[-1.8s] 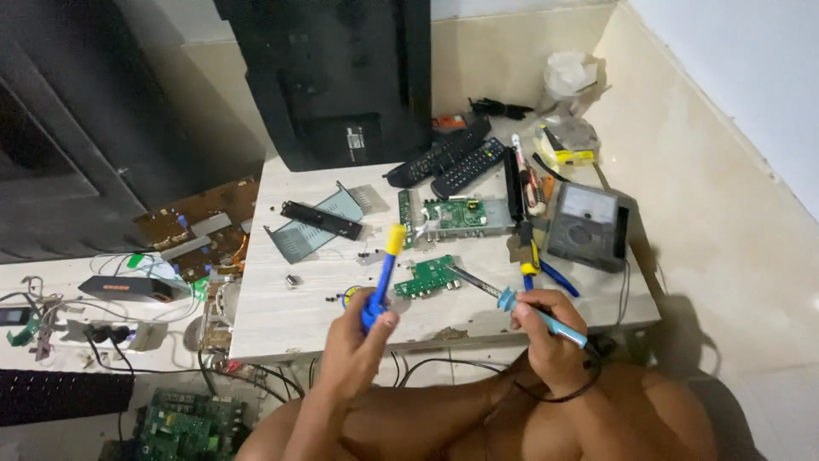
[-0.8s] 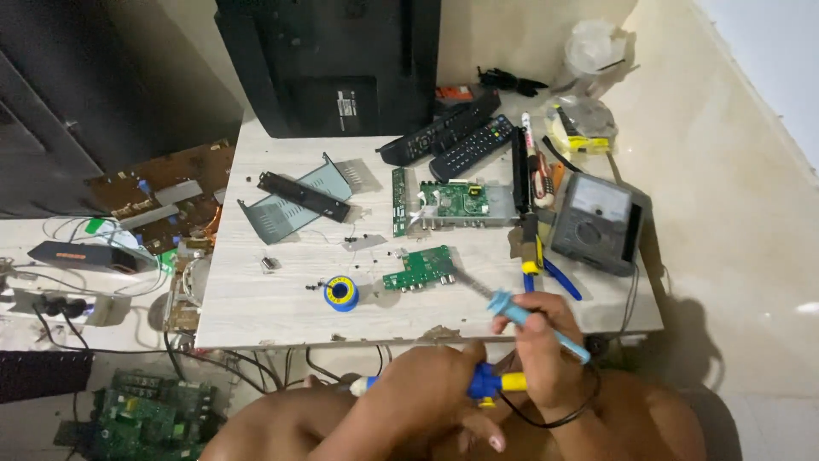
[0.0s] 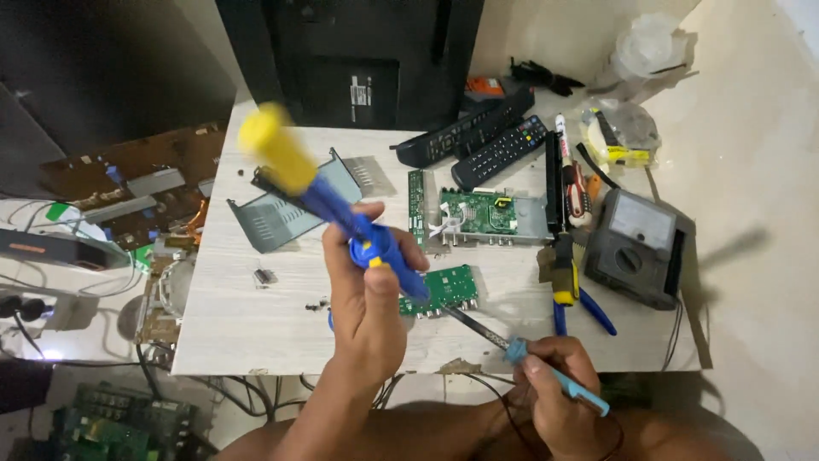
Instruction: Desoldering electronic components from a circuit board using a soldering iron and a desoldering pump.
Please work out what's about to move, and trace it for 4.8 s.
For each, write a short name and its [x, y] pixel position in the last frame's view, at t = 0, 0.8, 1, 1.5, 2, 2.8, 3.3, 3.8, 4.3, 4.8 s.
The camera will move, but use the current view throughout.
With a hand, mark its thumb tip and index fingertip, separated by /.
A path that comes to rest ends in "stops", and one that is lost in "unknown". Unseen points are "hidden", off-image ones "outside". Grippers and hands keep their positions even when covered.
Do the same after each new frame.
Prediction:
blue and yellow desoldering pump: [369, 243] [390, 251] [394, 253] [395, 255] [394, 255] [389, 257] [391, 258] [393, 260] [396, 259] [407, 265]
left hand: [377, 266]/[378, 204] [401, 281]/[390, 219] [404, 283]/[390, 222] [401, 285]/[393, 223] [401, 286]/[393, 223] [395, 288]/[388, 222] [398, 288]/[388, 222] [398, 285]/[390, 224] [400, 284]/[395, 224] [421, 288]/[411, 232]

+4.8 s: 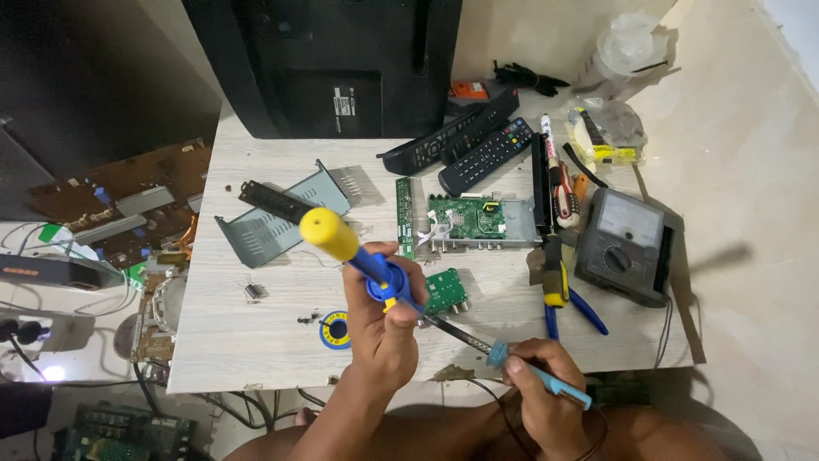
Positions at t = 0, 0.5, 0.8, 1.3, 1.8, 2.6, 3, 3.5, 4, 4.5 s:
blue and yellow desoldering pump: [386, 280] [354, 295] [446, 425] [456, 393] [336, 299] [292, 277] [299, 290] stops
light blue soldering iron: [502, 355] [562, 334] [584, 356] [551, 323] [526, 326] [520, 331] [526, 330] [509, 346] [494, 352] [486, 351]
blue and yellow solder wire spool: [335, 329] [335, 329] [335, 329] [335, 329] [335, 329] [335, 329] [336, 310] [349, 314] [356, 311] [354, 309]
left hand: [403, 303]/[393, 245] [377, 341]/[364, 272] outside/[443, 460] [476, 448]/[445, 394] [332, 333]/[321, 289] [299, 321]/[310, 268] [343, 309]/[354, 280] [366, 325]/[363, 312] stops
right hand: [513, 363]/[513, 356] [589, 348]/[579, 332] [623, 370]/[607, 356] [569, 337]/[569, 324] [551, 335]/[540, 327] [545, 338]/[535, 330] [554, 342]/[542, 329] [526, 360]/[523, 347] [514, 359]/[508, 347] [505, 360]/[502, 348]

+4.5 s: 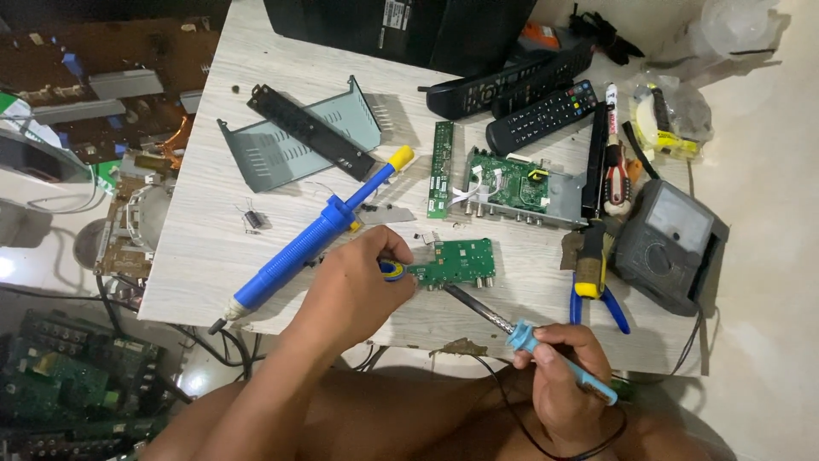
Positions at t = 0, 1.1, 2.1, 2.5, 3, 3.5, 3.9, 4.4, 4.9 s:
blue and yellow desoldering pump: [320, 230] [320, 230] [320, 230] [320, 230] [320, 230] [324, 218] [294, 189] [402, 221] [399, 219]
blue and yellow solder wire spool: [392, 269] [392, 268] [396, 270] [376, 249] [376, 259] stops
left hand: [405, 285]/[403, 269] [405, 286]/[403, 270] [408, 290]/[406, 271] [395, 268]/[385, 235] [411, 296]/[392, 225] [326, 231]/[315, 203] [301, 202]/[309, 132] [424, 257]/[420, 179] [422, 253]/[419, 177]

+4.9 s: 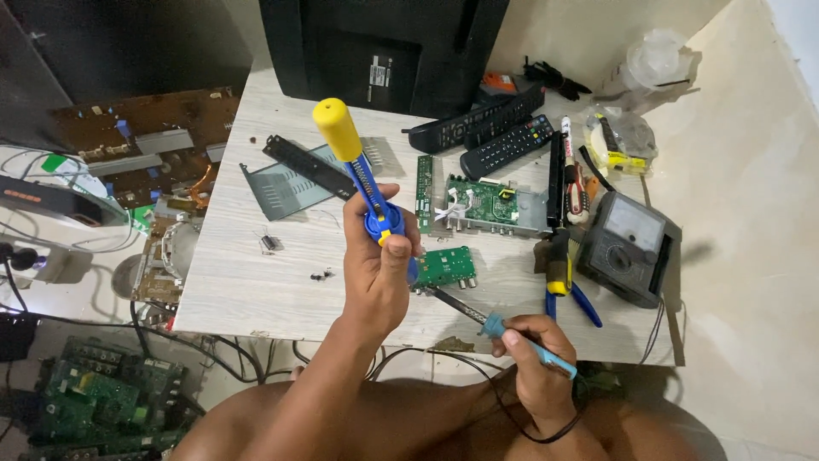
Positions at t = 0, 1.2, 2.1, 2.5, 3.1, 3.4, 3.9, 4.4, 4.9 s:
blue and yellow desoldering pump: [383, 222] [388, 229] [410, 239] [362, 229] [496, 377] [476, 373] [338, 247] stops
light blue soldering iron: [496, 327] [497, 327] [506, 328] [561, 319] [533, 328] [542, 322] [546, 306] [542, 315] [526, 330]
left hand: [395, 235]/[394, 187] [398, 243]/[398, 192] [433, 257]/[425, 207] [387, 246]/[383, 204] [524, 431]/[495, 369] [501, 426]/[470, 372] [333, 272]/[332, 232] [365, 301]/[373, 244] [377, 265]/[385, 244]
right hand: [510, 336]/[508, 329] [512, 336]/[507, 329] [524, 338]/[519, 332] [579, 329]/[579, 320] [562, 343]/[555, 330] [557, 338]/[554, 323] [565, 320]/[563, 309] [561, 324]/[558, 314] [548, 341]/[546, 331]

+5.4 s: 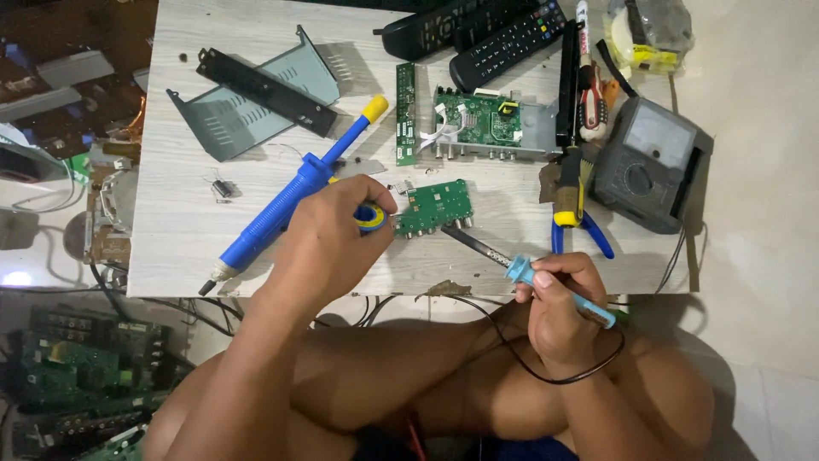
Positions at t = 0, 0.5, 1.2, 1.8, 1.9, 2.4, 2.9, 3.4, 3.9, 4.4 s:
blue and yellow desoldering pump: [298, 192] [298, 192] [298, 192] [298, 192] [298, 192] [296, 184] [297, 146] [436, 154] [456, 158] [455, 160]
blue and yellow solder wire spool: [369, 216] [378, 218] [388, 221] [353, 198] [357, 195] [353, 186] stops
left hand: [383, 230]/[388, 212] [394, 226]/[395, 209] [403, 232]/[402, 217] [353, 212]/[360, 166] [361, 216]/[363, 166] [304, 202]/[280, 156] [312, 134]/[325, 105] [446, 178]/[441, 98] [464, 180]/[455, 108] [463, 180]/[455, 109]

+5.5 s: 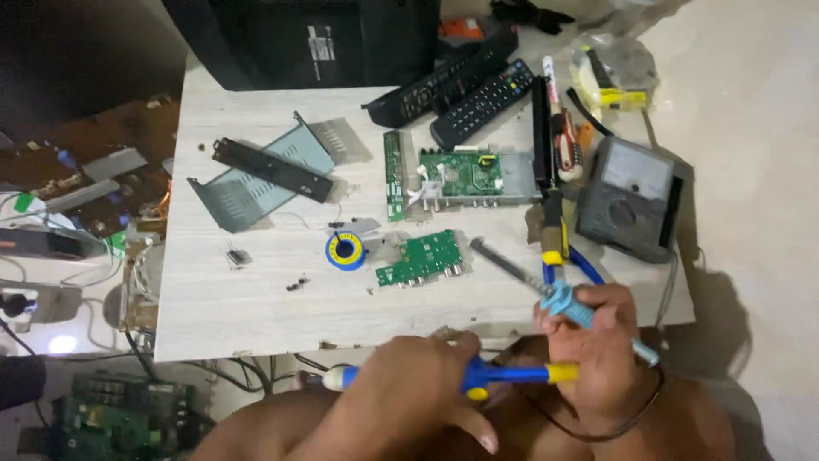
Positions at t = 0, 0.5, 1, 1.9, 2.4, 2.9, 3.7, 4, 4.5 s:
blue and yellow desoldering pump: [450, 376] [451, 375] [305, 264] [285, 280] stops
light blue soldering iron: [561, 300] [559, 299] [562, 317] [574, 298] [565, 256] [559, 227] [660, 307] [559, 228] [544, 231]
small green circuit board: [422, 257] [422, 257] [422, 257] [425, 267] [405, 222] [372, 147] [461, 275] [462, 267] [460, 265]
left hand: [498, 453]/[452, 371] [489, 442]/[457, 360] [307, 287]/[297, 241] [403, 303]/[395, 266] [376, 191]/[358, 150] [345, 241]/[327, 197] [389, 333]/[391, 280] [406, 311]/[404, 264] [436, 307]/[417, 252]
right hand: [576, 332]/[585, 303] [591, 318]/[579, 297] [584, 335]/[578, 321] [605, 311]/[587, 298] unknown

